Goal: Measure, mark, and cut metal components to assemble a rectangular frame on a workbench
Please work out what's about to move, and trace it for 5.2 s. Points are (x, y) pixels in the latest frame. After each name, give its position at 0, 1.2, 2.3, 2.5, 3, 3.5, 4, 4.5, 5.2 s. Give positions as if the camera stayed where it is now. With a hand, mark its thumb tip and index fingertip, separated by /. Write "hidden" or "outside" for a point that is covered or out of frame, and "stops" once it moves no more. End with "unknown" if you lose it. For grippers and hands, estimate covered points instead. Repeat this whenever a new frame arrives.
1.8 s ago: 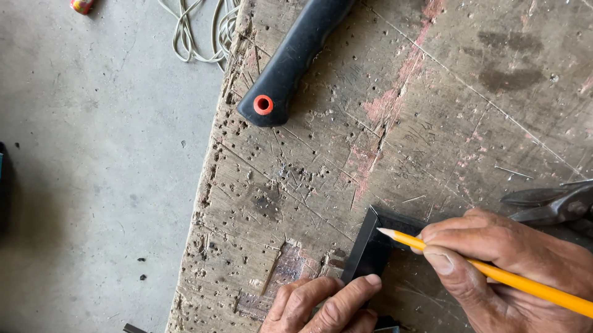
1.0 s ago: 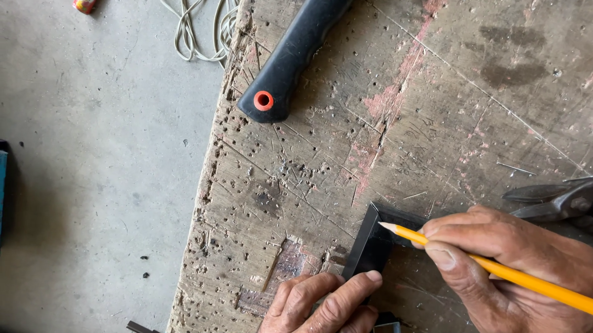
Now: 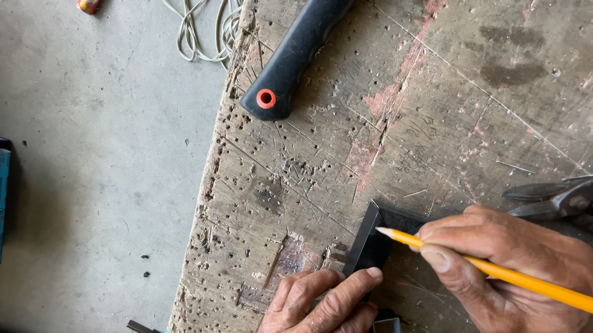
yellow pencil: (486, 267) (522, 299) (584, 320) stops
small square metal tube piece: (386, 326) outside outside stops
left hand: (374, 303)/(372, 271) outside outside outside/(286, 331) outside/(271, 327) outside outside outside outside
right hand: (439, 256)/(423, 234) outside/(533, 309) outside outside outside outside outside outside outside

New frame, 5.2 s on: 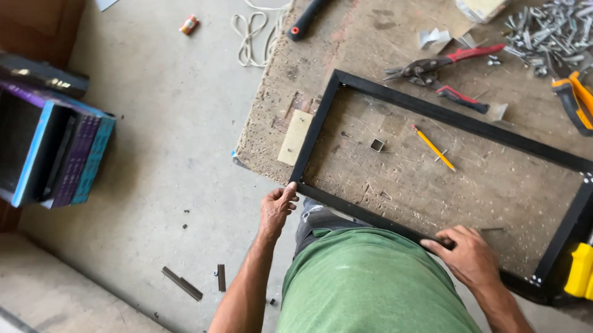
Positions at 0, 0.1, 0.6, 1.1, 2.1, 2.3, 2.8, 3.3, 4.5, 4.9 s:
L-shaped metal bracket: (427, 39) (427, 39) (427, 39) (427, 39) (367, 143) (376, 186) (405, 204) (396, 195) (333, 83) (336, 78)
left hand: (292, 183)/(295, 196) (295, 183)/(295, 195) (294, 189)/(297, 203) (306, 207)/(300, 208) (365, 155)/(352, 126) (380, 197)/(375, 178) (417, 211)/(417, 201) (406, 204)/(398, 195) (326, 77)/(328, 63) (328, 70)/(327, 62)
right hand: (423, 242)/(436, 240) (413, 236)/(428, 233) (456, 230)/(467, 229) (431, 106)/(433, 102) (387, 140)/(381, 139) (387, 184)/(384, 183) (419, 205)/(415, 207) (413, 199)/(409, 202) (339, 84)/(344, 75) (342, 76)/(347, 68)

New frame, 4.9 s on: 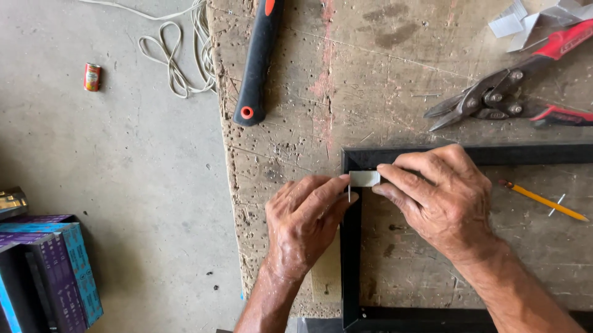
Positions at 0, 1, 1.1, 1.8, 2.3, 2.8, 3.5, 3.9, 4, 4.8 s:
L-shaped metal bracket: (361, 179) (365, 161) (363, 160) (362, 152) (361, 150) (359, 150) (350, 154) (347, 155) (346, 155) (431, 306)
left hand: (352, 194)/(346, 180) (351, 179)/(346, 163) (349, 177)/(347, 163) (352, 171)/(345, 157) (350, 167)/(347, 154) (346, 168)/(346, 155) (340, 172)/(343, 158) (338, 174)/(343, 160) (338, 174)/(343, 161) (390, 279)/(412, 277)
right hand: (376, 183)/(380, 167) (379, 176)/(380, 157) (377, 174)/(379, 156) (373, 167)/(377, 148) (371, 166)/(377, 147) (380, 156)/(378, 142) (366, 158)/(370, 152) (369, 157)/(367, 155) (368, 158)/(367, 157) (448, 260)/(441, 255)

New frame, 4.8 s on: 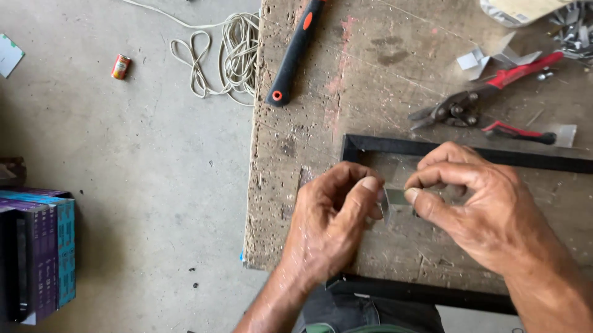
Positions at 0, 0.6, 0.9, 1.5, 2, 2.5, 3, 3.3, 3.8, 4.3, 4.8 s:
L-shaped metal bracket: (393, 198) (427, 252) (445, 264) (476, 282) (488, 276) (414, 276) (384, 259) (457, 261) (542, 294) outside outside
red-handled tin snips: (474, 106) (474, 106) (474, 106) (474, 106) (474, 106) (474, 106) (474, 106) (471, 106) outside outside outside
left hand: (370, 182)/(384, 190) (438, 271)/(429, 276) (456, 282)/(443, 301) (491, 300)/(488, 313) (496, 288)/(496, 296) (426, 280)/(423, 300) (391, 263)/(395, 274) (465, 266)/(467, 288) (553, 305)/(551, 306) outside outside
right hand: (410, 195)/(406, 194) (448, 247)/(443, 250) (462, 259)/(457, 262) (496, 275)/(490, 281) (506, 281)/(512, 284) (522, 174)/(525, 145) (500, 139)/(503, 117) (489, 138)/(482, 111) outside outside outside

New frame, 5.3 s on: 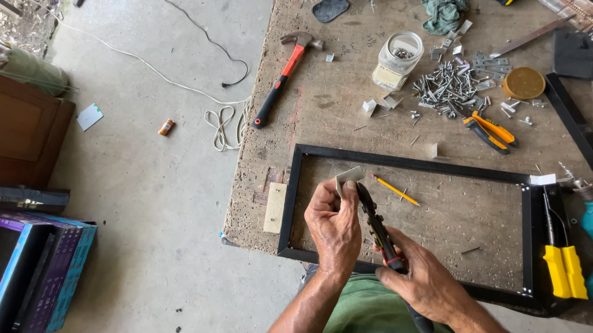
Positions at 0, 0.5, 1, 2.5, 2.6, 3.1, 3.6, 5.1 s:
L-shaped metal bracket: (348, 176) (344, 178) (346, 181) (371, 197) (371, 195) (371, 194) (373, 191) (365, 195)
red-handled tin snips: (381, 233) (376, 229) (375, 227) (392, 244) (390, 241) (386, 242) (387, 235) (386, 236)
left hand: (348, 182)/(352, 192) (344, 183)/(348, 195) (346, 187)/(348, 196) (372, 198)/(371, 212) (371, 198)/(370, 211) (370, 197)/(370, 209) (372, 192)/(369, 208) (363, 201)/(360, 190)
right hand: (379, 272)/(370, 235) (377, 264)/(371, 250) (383, 263)/(377, 251) (387, 286)/(386, 269) (393, 290)/(387, 265) (398, 293)/(390, 242) (397, 286)/(386, 267) (397, 282)/(395, 263)

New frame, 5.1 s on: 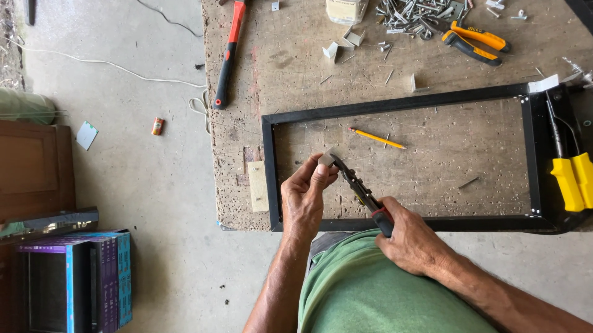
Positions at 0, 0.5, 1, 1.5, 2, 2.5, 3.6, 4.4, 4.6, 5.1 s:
L-shaped metal bracket: (327, 159) (326, 161) (330, 162) (326, 168) (329, 168) (328, 167) (335, 168) (337, 172) stops
red-handled tin snips: (363, 194) (363, 193) (365, 196) (364, 197) (365, 197) (365, 196) (396, 190) (390, 201) stops
left hand: (323, 166)/(324, 153) (323, 165)/(324, 156) (332, 169)/(327, 157) (329, 174)/(325, 163) (329, 170)/(328, 162) (328, 169)/(328, 163) (325, 178)/(330, 163) (335, 189)/(333, 167) (340, 189)/(339, 166) (338, 187)/(338, 164)
right hand: (383, 238)/(379, 219) (378, 232)/(376, 211) (380, 235)/(370, 203) (382, 239)/(374, 189) (379, 237)/(373, 209) (379, 233)/(375, 212) (411, 231)/(402, 189) (410, 250)/(391, 203) (414, 249)/(397, 201) (419, 247)/(394, 204)

